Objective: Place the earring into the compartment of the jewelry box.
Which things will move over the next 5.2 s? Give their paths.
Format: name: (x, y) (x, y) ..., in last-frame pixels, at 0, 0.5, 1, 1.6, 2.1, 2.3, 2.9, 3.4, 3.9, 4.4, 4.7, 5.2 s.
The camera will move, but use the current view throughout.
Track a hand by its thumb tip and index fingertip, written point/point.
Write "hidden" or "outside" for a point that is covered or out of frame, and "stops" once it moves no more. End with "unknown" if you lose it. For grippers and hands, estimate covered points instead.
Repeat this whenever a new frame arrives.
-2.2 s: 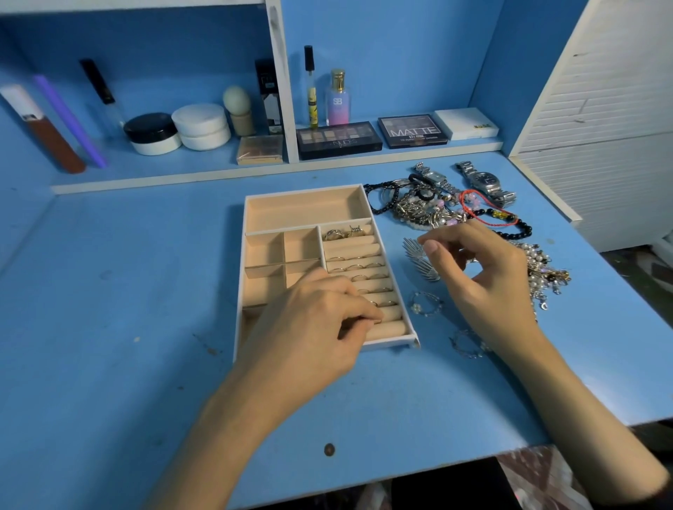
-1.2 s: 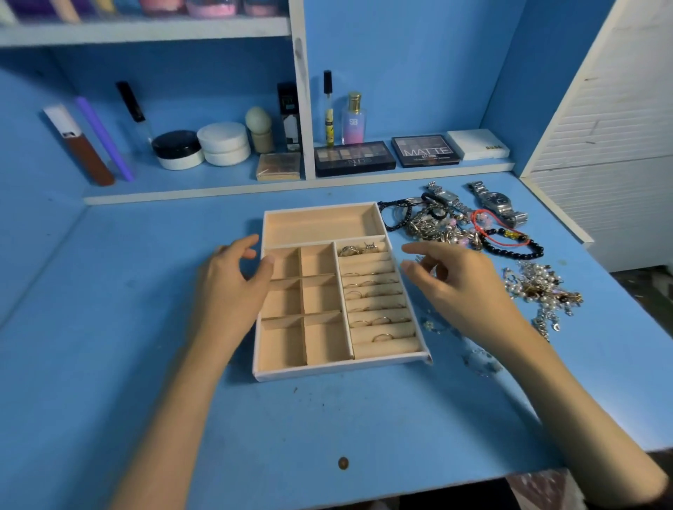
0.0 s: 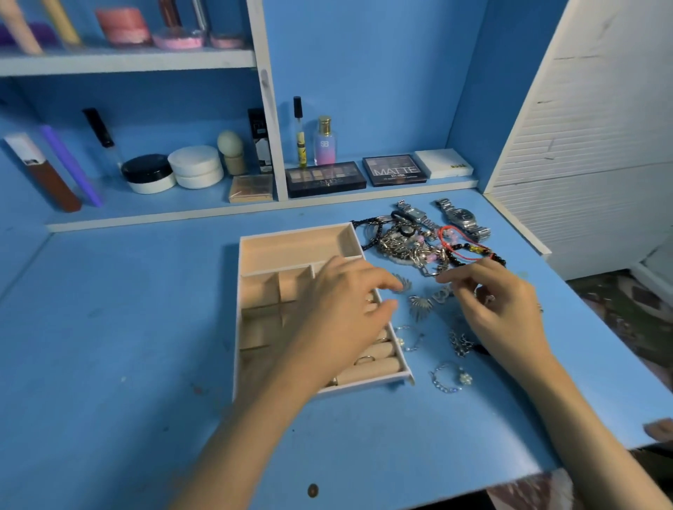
beaded hoop earring with flower: (408, 338) (415, 323) (421, 308) (299, 276) (258, 290) hidden hidden hidden (261, 298) stops
beaded hoop earring with flower: (451, 378) (451, 378) (452, 376) (404, 304) (284, 256) (273, 269) (258, 298) (261, 298) stops
silver fan-shaped earring: (421, 306) (421, 306) (421, 306) (421, 306) (421, 306) (421, 306) (421, 306) (421, 306) (421, 306) (437, 287) (447, 275) (444, 277)
left hand: (402, 292)/(409, 277) (431, 338)/(431, 307) (424, 303)/(424, 302) (302, 265)/(306, 259) (266, 274)/(265, 271) (264, 273)/(265, 268) (231, 257)/(245, 250) (257, 264)/(271, 257) (407, 277)/(417, 267) (390, 263)/(403, 251) (415, 280)/(417, 269) (410, 273)/(413, 281)
right hand: (458, 283)/(436, 281) (466, 279)/(443, 273) (445, 364)/(438, 354) (404, 297)/(407, 294) (285, 246)/(285, 246) (273, 258)/(273, 257) (263, 287)/(257, 287) (317, 263)/(314, 264) (442, 275)/(434, 273) (426, 290)/(429, 291) (449, 268)/(444, 269) (448, 270)/(444, 269)

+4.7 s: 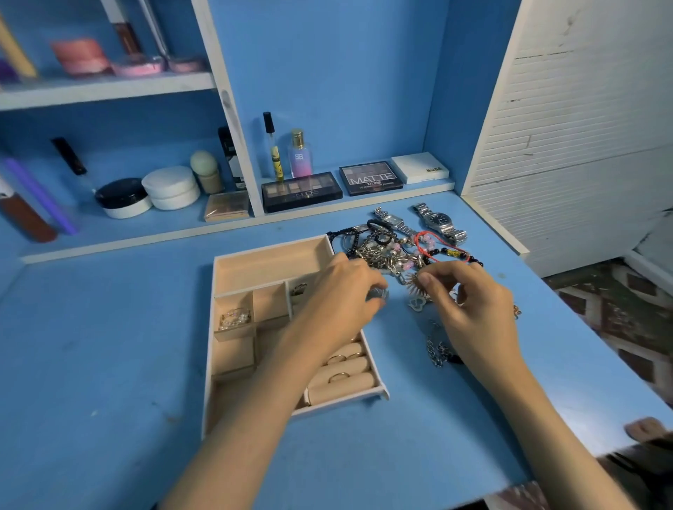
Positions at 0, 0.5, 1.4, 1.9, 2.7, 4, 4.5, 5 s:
silver fan-shaped earring: (377, 293) hidden hidden (275, 308) (269, 308) stops
silver fan-shaped earring: (419, 284) (416, 286) (345, 290) (318, 281) (269, 302) (272, 307) stops
silver heart earring: (417, 303) (417, 303) (417, 303) (417, 303) (417, 303) (417, 303) (424, 295) (383, 278)
left hand: (389, 290)/(392, 278) (384, 283)/(389, 290) (280, 302)/(279, 300) (270, 288)/(275, 286) (232, 269)/(244, 262) (419, 290)/(417, 272) (423, 290)/(420, 291) (387, 272)/(383, 271)
right hand: (421, 276)/(415, 277) (420, 278)/(416, 277) (352, 283)/(348, 281) (325, 269)/(320, 266) (286, 292)/(284, 290) (467, 273)/(449, 270) (447, 281)/(437, 270) (424, 297)/(425, 292)

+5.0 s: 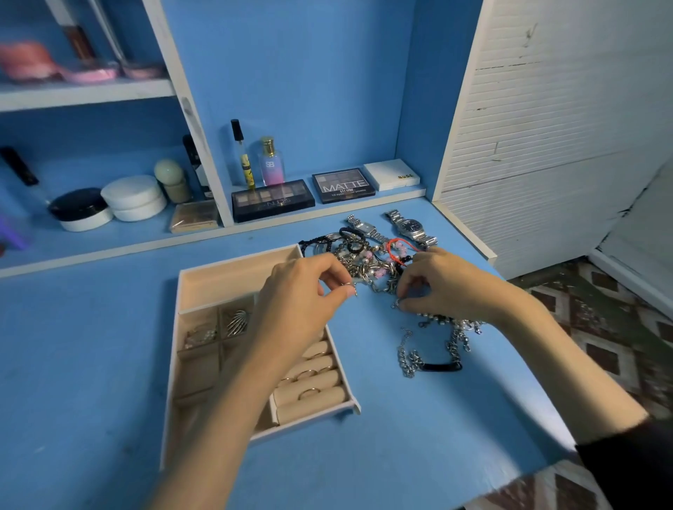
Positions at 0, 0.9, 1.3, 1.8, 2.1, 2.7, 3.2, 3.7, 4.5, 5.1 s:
silver heart earring: (352, 288) (200, 324) (203, 375) (199, 379) stops
silver heart earring: (397, 304) (250, 317) (215, 328) (198, 364) (198, 379) (205, 377) stops
left hand: (357, 282)/(353, 281) (200, 319)/(202, 316) (203, 358)/(216, 357) (171, 312)/(184, 303) (174, 319)/(190, 314) (196, 342)/(209, 331) (199, 341)/(210, 335) (266, 306)/(279, 301) (430, 297)/(434, 288) (406, 311)/(390, 311)
right hand: (395, 305)/(397, 300) (263, 313)/(256, 310) (228, 326)/(216, 325) (206, 354)/(190, 358) (195, 371)/(187, 375) (259, 339)/(241, 336) (265, 336)/(246, 336) (309, 308)/(298, 304) (481, 273)/(457, 259) (466, 301)/(427, 290)

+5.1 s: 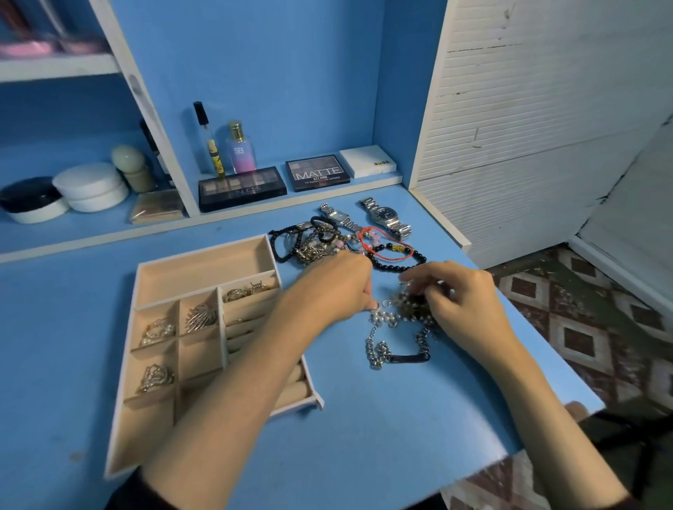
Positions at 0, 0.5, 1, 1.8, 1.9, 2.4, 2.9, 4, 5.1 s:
small silver earring: (376, 308) (356, 300) (350, 298) (249, 283) (201, 298) (162, 375) hidden hidden hidden
small crystal drop earring: hidden hidden (387, 301) (318, 267) (284, 277) (178, 309) (152, 342) (191, 324) hidden
left hand: (377, 301)/(361, 301) (362, 304)/(354, 294) (361, 304)/(355, 296) (254, 287)/(252, 282) (204, 299)/(203, 295) (164, 356)/(173, 357) (137, 313)/(147, 303) (148, 306)/(162, 297) (389, 280)/(400, 278)
right hand: (436, 290)/(397, 279) (422, 295)/(386, 288) (384, 304)/(379, 291) (319, 258)/(315, 263) (288, 271)/(282, 277) (181, 300)/(177, 307) (154, 333)/(143, 337) (197, 322)/(196, 319) (413, 282)/(418, 276)

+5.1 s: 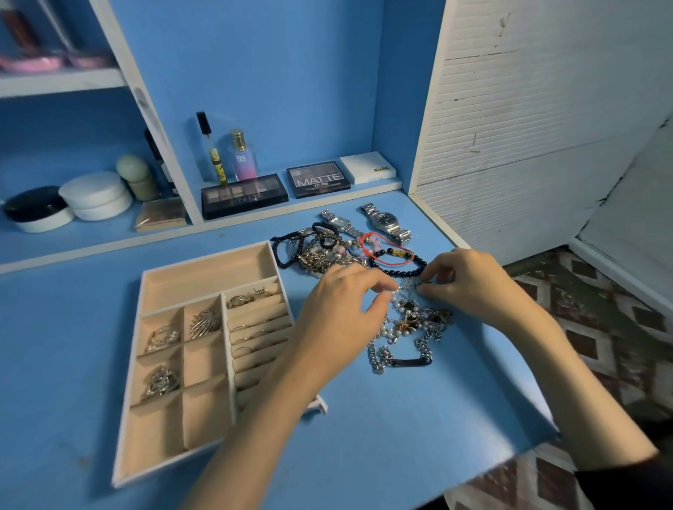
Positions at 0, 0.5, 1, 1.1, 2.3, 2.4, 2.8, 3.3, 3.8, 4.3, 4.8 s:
small crystal drop earring: hidden (414, 283) (414, 243) (414, 243) (431, 270) (428, 271) (427, 273) (414, 273) (294, 277) (189, 351) (211, 362)
gold chain bracelet: (412, 324) (412, 324) (412, 324) (412, 324) (398, 317) (399, 317) (368, 295) (340, 271) (204, 296) (131, 335) (130, 335)
left hand: (390, 285)/(401, 283) (374, 284)/(385, 280) (370, 282)/(385, 278) (372, 286)/(386, 281) (408, 319)/(410, 307) (400, 312)/(402, 312) (374, 264)/(377, 267) (344, 235)/(346, 234) (211, 262)/(209, 251) (124, 295)/(117, 290) (127, 297)/(121, 290)
right hand: (414, 286)/(419, 280) (415, 277)/(418, 281) (420, 237)/(422, 242) (421, 236)/(425, 241) (438, 265)/(438, 269) (435, 264)/(437, 270) (432, 266)/(434, 271) (418, 267)/(420, 272) (300, 269)/(298, 272) (195, 344)/(194, 343) (222, 354)/(224, 350)

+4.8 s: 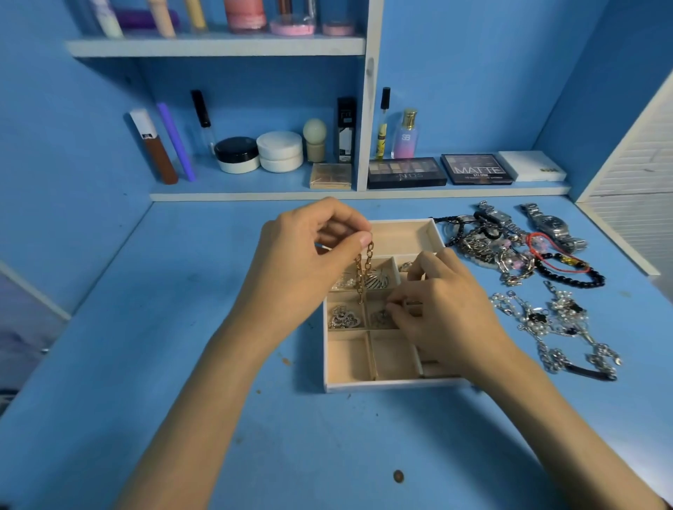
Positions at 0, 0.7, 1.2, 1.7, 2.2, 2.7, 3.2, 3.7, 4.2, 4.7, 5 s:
gold chain bracelet: (363, 269) (359, 321) (349, 360) stops
silver chain bracelet with black bar: (588, 372) (588, 372) (588, 372) (588, 372) (588, 372) (586, 372) (630, 314) outside (664, 224) (624, 172) (547, 163)
pearl and chain bracelet: (508, 304) (508, 304) (508, 304) (508, 304) (508, 304) (508, 304) (508, 304) (519, 306) (542, 289) (527, 189) (438, 198)
left hand: (371, 237)/(375, 229) (368, 290)/(372, 286) (364, 340)/(368, 343) (402, 307)/(410, 312) (553, 319)/(563, 321) (541, 290)/(550, 293) (515, 275)/(530, 275) (522, 300)/(498, 292) (537, 273)/(538, 270) (516, 161)/(520, 157) (429, 165)/(432, 160)
right hand: (396, 310)/(395, 307) (400, 282)/(392, 280) (396, 285)/(386, 283) (440, 276)/(431, 279) (587, 346)/(586, 340) (587, 382)/(602, 378) (632, 329)/(650, 331) outside (656, 236)/outside (617, 185)/(635, 192) (534, 180)/(560, 182)

